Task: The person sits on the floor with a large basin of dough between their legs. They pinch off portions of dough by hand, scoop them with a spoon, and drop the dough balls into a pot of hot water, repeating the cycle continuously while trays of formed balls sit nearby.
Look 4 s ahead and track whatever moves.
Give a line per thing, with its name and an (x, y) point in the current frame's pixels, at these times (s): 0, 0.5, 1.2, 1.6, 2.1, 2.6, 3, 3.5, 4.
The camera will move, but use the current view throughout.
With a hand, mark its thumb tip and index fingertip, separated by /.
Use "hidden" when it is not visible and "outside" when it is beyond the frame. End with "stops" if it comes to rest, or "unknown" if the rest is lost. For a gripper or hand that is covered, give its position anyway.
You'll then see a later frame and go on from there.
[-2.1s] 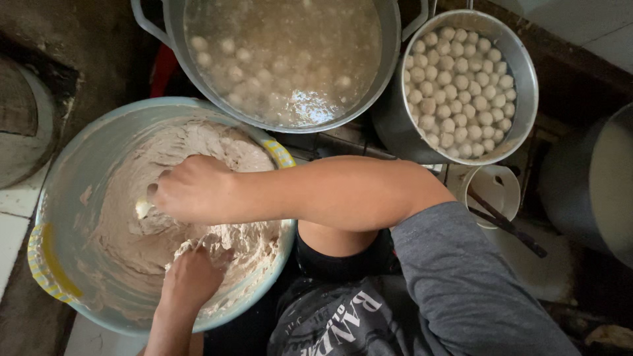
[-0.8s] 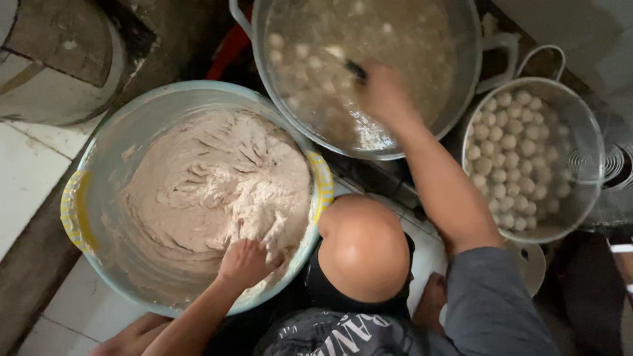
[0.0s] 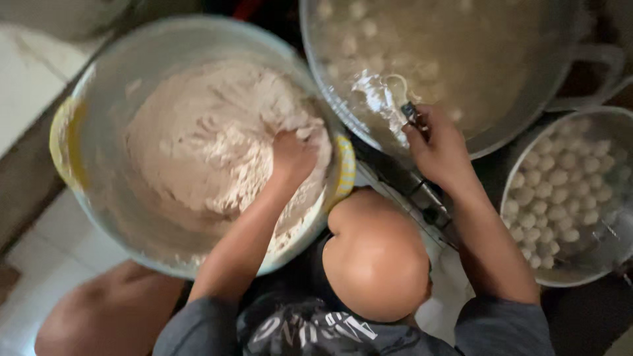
small white scoop spoon with dark handle: (405, 103) (345, 151) (389, 105) (349, 153) (431, 122) (338, 150) (376, 77) (426, 16) (332, 134)
left hand: (318, 135)/(316, 125) (331, 148)/(324, 141) (327, 134)/(319, 129) (334, 148)/(328, 142) (326, 140)/(315, 139) (329, 147)/(321, 144) (275, 121)/(248, 138) (317, 122)/(310, 122) (324, 129)/(319, 124)
right hand: (407, 130)/(413, 113) (360, 166)/(352, 146) (393, 132)/(389, 119) (364, 168)/(354, 153) (430, 138)/(432, 118) (355, 165)/(343, 147) (384, 94)/(376, 85) (426, 45)/(427, 25) (351, 149)/(346, 131)

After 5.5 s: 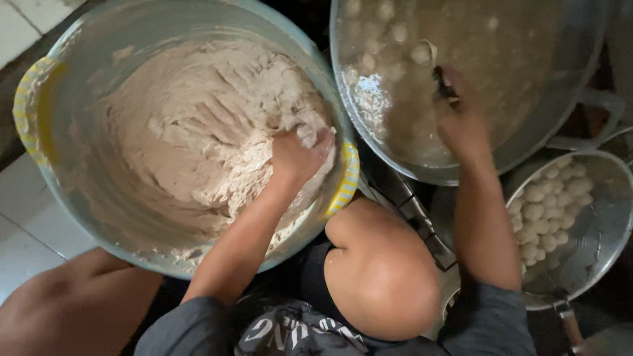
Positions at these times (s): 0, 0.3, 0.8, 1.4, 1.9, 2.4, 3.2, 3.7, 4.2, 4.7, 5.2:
small white scoop spoon with dark handle: (436, 72) (378, 127) (365, 134) (433, 92) (351, 154) (429, 69) (354, 146) (475, 15) (66, 238) outside (204, 177)
left hand: (329, 132)/(318, 128) (331, 131)/(320, 123) (325, 145)/(307, 134) (336, 134)/(326, 136) (341, 153)/(328, 142) (335, 144)/(325, 145) (330, 148)/(316, 143) (253, 210)/(233, 204) (249, 217)/(229, 211) (234, 228)/(213, 216) (230, 230)/(204, 214)
right hand: (439, 95)/(444, 68) (396, 146)/(391, 128) (384, 151)/(374, 128) (435, 124)/(438, 109) (369, 170)/(358, 156) (432, 94)/(438, 74) (375, 155)/(364, 141) (465, 44)/(477, 27) (255, 263)/(221, 220) outside/(154, 347) (232, 199)/(226, 175)

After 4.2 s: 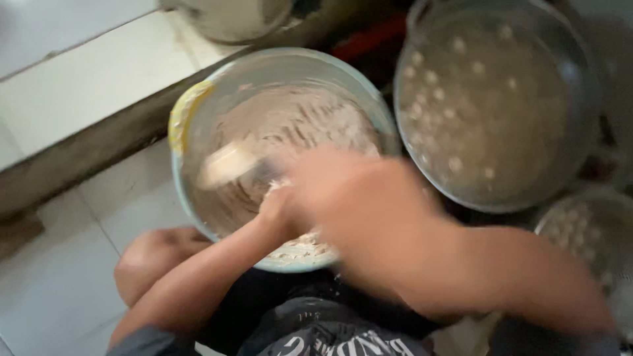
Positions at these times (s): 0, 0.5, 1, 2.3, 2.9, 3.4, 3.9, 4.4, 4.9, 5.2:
small white scoop spoon with dark handle: (242, 166) (167, 228) (306, 164) (287, 159) (284, 166) (282, 174) (495, 148) (492, 156) (415, 178) (420, 185)
left hand: (317, 216)/(299, 211) (302, 225)/(285, 214) (298, 228)/(276, 213) (298, 227)/(280, 208) (296, 230)/(273, 220) (305, 226)/(287, 213) (327, 245)/(307, 224) (380, 166)/(358, 164) (396, 179)/(388, 172) (390, 175)/(378, 174)
right hand: (361, 207)/(338, 175) (303, 270)/(297, 241) (321, 185)/(320, 167) (298, 176)/(301, 175) (215, 252)/(217, 239) (314, 204)/(310, 184) (481, 165)/(495, 158) (491, 179)/(494, 164) (429, 198)/(424, 181) (440, 203)/(432, 187)

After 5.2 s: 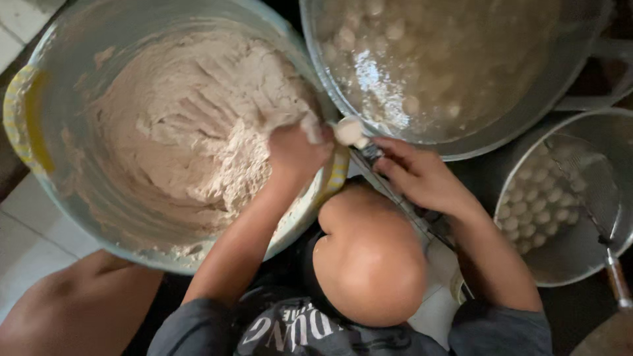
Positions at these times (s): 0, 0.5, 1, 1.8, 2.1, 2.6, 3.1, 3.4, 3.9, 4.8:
small white scoop spoon with dark handle: (363, 143) (386, 132) (366, 136) (344, 148) (375, 133) (394, 118) (350, 145) (406, 83) (357, 141) (475, 61)
left hand: (328, 133)/(315, 133) (331, 134)/(320, 138) (330, 131)/(320, 133) (336, 145)/(328, 138) (325, 134)/(308, 135) (328, 131)/(320, 138) (327, 141)/(317, 137) (327, 139)/(315, 137) (337, 145)/(328, 139) (315, 122)/(295, 116)
right hand: (388, 163)/(379, 141) (403, 157)/(400, 134) (388, 155)/(380, 130) (363, 169)/(357, 145) (390, 154)/(381, 131) (404, 141)/(400, 127) (369, 160)/(355, 144) (412, 109)/(409, 86) (376, 163)/(368, 140) (476, 79)/(488, 62)

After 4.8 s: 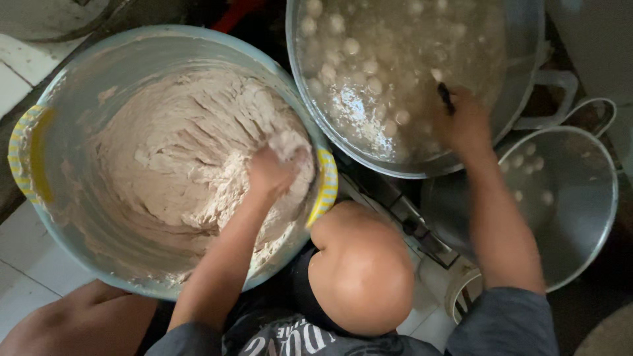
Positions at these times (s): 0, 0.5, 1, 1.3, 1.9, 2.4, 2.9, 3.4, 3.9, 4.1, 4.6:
small white scoop spoon with dark handle: (443, 90) (349, 155) (374, 134) (435, 100) (334, 169) (409, 85) (276, 132) outside (402, 169) (409, 185) hidden
left hand: (305, 147)/(285, 142) (325, 152)/(312, 154) (311, 154)/(293, 163) (313, 152)/(305, 146) (323, 166)/(316, 158) (299, 175)/(278, 184) (294, 183)/(268, 186) (289, 186)/(263, 188) (261, 208)/(244, 201) (232, 226)/(202, 227) (199, 215)/(175, 220)
right hand: (445, 105)/(454, 90) (373, 171)/(364, 157) (391, 150)/(383, 139) (435, 120)/(437, 106) (353, 182)/(343, 170) (415, 105)/(419, 88) (320, 176)/(300, 148) outside/(183, 328) (410, 200)/(412, 176) (401, 206)/(407, 197) (323, 202)/(324, 192)

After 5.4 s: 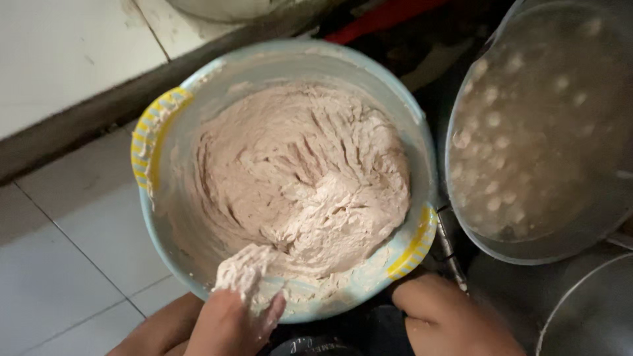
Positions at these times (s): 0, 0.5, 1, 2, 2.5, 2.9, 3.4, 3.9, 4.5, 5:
small white scoop spoon with dark handle: hidden hidden hidden outside (369, 329) (356, 332) (366, 265) (380, 277) (399, 293) hidden
light blue dough basin with yellow handles: (285, 182) (285, 182) (285, 182) (285, 182) (285, 182) (285, 182) (296, 182) (287, 171) (286, 196) (341, 280)
low wooden stool: hidden hidden (339, 330) (339, 330) (348, 334) (344, 335) (339, 348) (339, 348) (339, 348) hidden
left hand: (281, 294)/(265, 254) (283, 320)/(271, 300) outside (444, 345)/(428, 324) (412, 320)/(391, 303) (391, 313)/(369, 308) (351, 292)/(339, 287) (342, 294)/(343, 289) (327, 320)/(331, 308) outside
right hand: (332, 209)/(335, 194) (334, 214)/(336, 196) (332, 238)/(333, 212) outside (369, 340)/(370, 331) (348, 348)/(351, 332) (364, 270)/(362, 248) (343, 247)/(340, 228) (336, 268)/(337, 249) (401, 338)/(404, 322)

